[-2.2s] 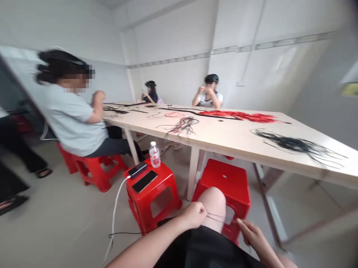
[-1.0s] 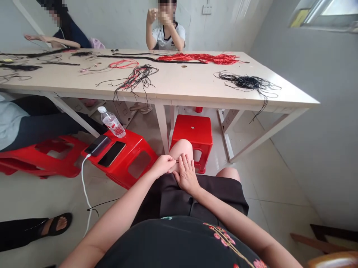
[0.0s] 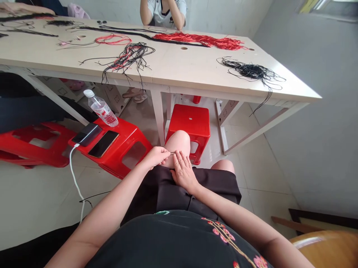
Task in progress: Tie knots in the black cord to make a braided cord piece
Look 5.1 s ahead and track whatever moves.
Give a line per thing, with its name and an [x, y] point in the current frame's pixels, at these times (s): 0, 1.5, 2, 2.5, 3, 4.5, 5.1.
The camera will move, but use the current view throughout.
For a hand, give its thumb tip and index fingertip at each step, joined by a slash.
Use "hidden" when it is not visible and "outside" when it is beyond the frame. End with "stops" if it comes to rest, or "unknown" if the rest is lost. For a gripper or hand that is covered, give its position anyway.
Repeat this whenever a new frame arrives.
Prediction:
black cord: [173, 153] [170, 154] [171, 156] [170, 158] [169, 159] [164, 160] [163, 159]
left hand: [171, 154]/[168, 156] [168, 154]/[164, 156] [167, 159]/[165, 161] [170, 158]/[167, 162] [168, 159]/[166, 161] [164, 159]/[161, 162] [164, 158]/[161, 161]
right hand: [173, 169]/[172, 155] [171, 170]/[171, 154] [172, 172]/[172, 156] [171, 155]/[179, 144] [169, 157]/[180, 143] [166, 157]/[173, 144] [165, 156]/[172, 143]

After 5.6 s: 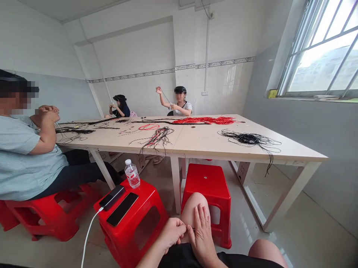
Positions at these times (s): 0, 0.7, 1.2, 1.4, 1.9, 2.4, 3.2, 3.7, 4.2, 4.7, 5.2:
right hand: [188, 225]/[194, 207] [188, 225]/[195, 207] [188, 225]/[193, 207] [187, 224]/[193, 208] [187, 223]/[193, 207] [187, 223]/[193, 206] [189, 223]/[194, 206] [189, 223]/[193, 207] [187, 223]/[193, 205] [189, 223]/[194, 205] [191, 247]/[188, 244]

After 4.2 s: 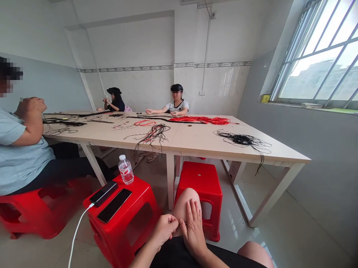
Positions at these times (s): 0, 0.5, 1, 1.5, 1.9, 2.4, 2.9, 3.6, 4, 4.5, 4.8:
black cord: [179, 223] [181, 223] [186, 219] [186, 216] [187, 220] [185, 218] [186, 208] [188, 202] [188, 201] [188, 198] [189, 197]
left hand: [179, 219]/[177, 225] [181, 219]/[179, 225] [182, 220]/[181, 224] [184, 218]/[183, 221] [184, 220]/[182, 224] [184, 217]/[183, 222] [186, 207]/[184, 211] [187, 202]/[185, 205] [187, 202]/[185, 204] [187, 197]/[186, 201] [188, 196]/[186, 200]
right hand: [181, 219]/[187, 202] [183, 218]/[188, 201] [185, 241]/[181, 239] [183, 243]/[188, 215] [190, 231]/[189, 224] [188, 215]/[193, 200] [189, 201]/[193, 189] [190, 193]/[192, 184] [190, 190]/[192, 183] [191, 185]/[194, 179] unknown

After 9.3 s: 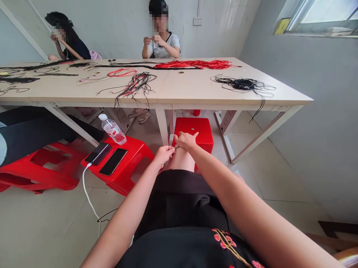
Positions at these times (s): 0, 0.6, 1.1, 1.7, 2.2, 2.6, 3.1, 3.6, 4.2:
left hand: [176, 150]/[175, 152] [174, 151]/[173, 149] [174, 151]/[173, 147] [173, 148]/[173, 145] [173, 149]/[173, 147] [172, 147]/[172, 144] stops

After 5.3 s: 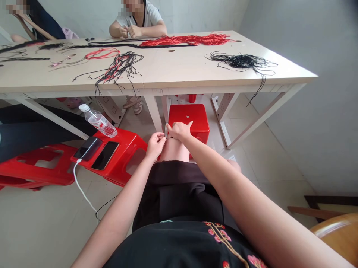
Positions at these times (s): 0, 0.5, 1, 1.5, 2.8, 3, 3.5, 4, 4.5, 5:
left hand: [165, 138]/[164, 135] [164, 137]/[163, 133] [165, 137]/[164, 134] [163, 136]/[161, 137] [162, 138]/[160, 138] [162, 138]/[160, 138] [162, 138]/[161, 139] [162, 137]/[160, 139] [168, 140]/[164, 137] [174, 139]/[169, 135]
right hand: [167, 124]/[172, 132] [167, 124]/[172, 132] [166, 124]/[172, 132] [163, 124]/[169, 132] [162, 125]/[168, 133] [163, 125]/[168, 133] [162, 125]/[168, 133] [162, 125]/[168, 133] [164, 125]/[171, 132] [166, 122]/[172, 118]

